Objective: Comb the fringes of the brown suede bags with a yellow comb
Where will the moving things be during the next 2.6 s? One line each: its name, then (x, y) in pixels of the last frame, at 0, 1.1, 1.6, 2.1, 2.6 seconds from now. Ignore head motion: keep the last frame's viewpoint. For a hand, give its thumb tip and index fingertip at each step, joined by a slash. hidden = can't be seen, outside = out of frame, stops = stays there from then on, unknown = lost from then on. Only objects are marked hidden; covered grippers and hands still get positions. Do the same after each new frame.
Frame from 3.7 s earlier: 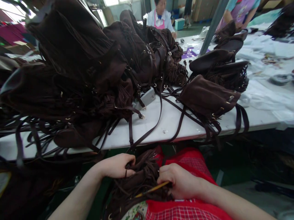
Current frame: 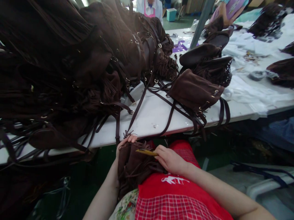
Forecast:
yellow wide-tooth comb: (147, 152) (158, 154) (149, 157) (148, 155) (160, 143)
brown suede fringed bag: (135, 166) hidden hidden (129, 171) (132, 169)
right hand: (157, 156)/(154, 155) (167, 160)/(165, 161) (157, 164)/(156, 163) (161, 162)/(159, 156) (168, 147)/(169, 148)

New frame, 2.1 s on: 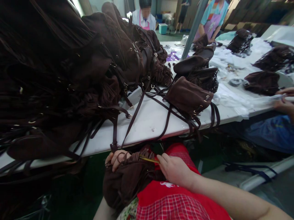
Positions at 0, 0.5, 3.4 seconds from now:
yellow wide-tooth comb: (148, 159) (159, 146) hidden
brown suede fringed bag: (126, 179) (130, 177) (193, 76)
right hand: (162, 165)/(159, 160) (167, 150)/(167, 151) unknown

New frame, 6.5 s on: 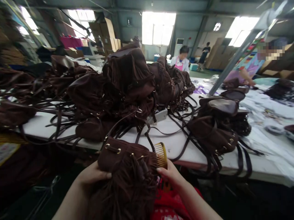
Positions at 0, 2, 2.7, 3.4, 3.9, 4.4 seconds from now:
yellow wide-tooth comb: (161, 155) (180, 151) (183, 151) (185, 151) (192, 155) (191, 155)
brown suede fringed bag: (128, 182) hidden hidden hidden (159, 175) (162, 175)
right hand: (158, 167)/(153, 160) (187, 163)/(182, 160) unknown

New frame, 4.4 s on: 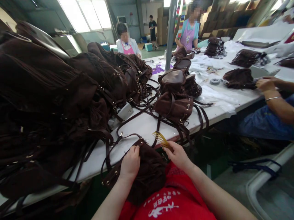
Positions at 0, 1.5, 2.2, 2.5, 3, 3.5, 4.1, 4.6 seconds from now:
yellow wide-tooth comb: (161, 139) (139, 147) (160, 148) (147, 170) (167, 132) (150, 172) (161, 139) (151, 183)
brown suede fringed bag: (142, 172) (132, 203) (143, 201) (144, 205) (146, 206) (141, 211) (139, 203) (135, 201)
left hand: (136, 155)/(140, 149) (137, 188)/(143, 172) (158, 182)/(159, 187) (162, 188)/(163, 198) (153, 182)/(153, 198) (157, 193)/(158, 195) (142, 181)/(143, 197) (138, 181)/(139, 184)
right hand: (165, 149)/(162, 146) (141, 155)/(140, 172) (164, 156)/(162, 156) (157, 170)/(158, 172) (170, 139)/(172, 142) (161, 171)/(162, 173) (162, 148)/(163, 149) (160, 188)/(158, 183)

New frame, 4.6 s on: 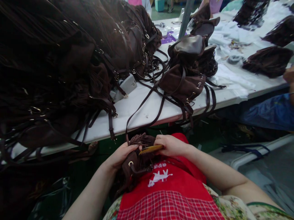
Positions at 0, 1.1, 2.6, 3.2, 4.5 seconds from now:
yellow wide-tooth comb: (151, 149) (153, 113) (181, 110) (145, 105) (146, 137)
brown suede fringed bag: (136, 160) (136, 159) (103, 128) (129, 127) (140, 162)
left hand: (140, 146)/(140, 149) (151, 139)/(153, 147) (39, 119)/(75, 130) (103, 119)/(106, 127) unknown
right hand: (158, 154)/(157, 150) (154, 118)/(153, 123) (172, 120)/(174, 119) (142, 117)/(141, 112) (156, 153)/(148, 150)

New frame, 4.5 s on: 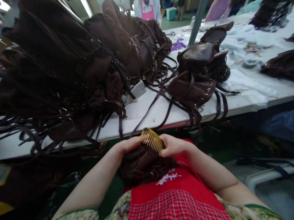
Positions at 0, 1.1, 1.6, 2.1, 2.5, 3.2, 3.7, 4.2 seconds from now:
yellow wide-tooth comb: (152, 140) (152, 145) (158, 139) (173, 140) (155, 146) (158, 145) (155, 154) (151, 157)
right hand: (161, 157)/(154, 153) (160, 148)/(160, 149) (165, 142)/(166, 143) (177, 140)/(178, 145) (163, 146)/(165, 149) (161, 164)/(158, 153) (163, 158)/(159, 156) (157, 166)/(150, 157)

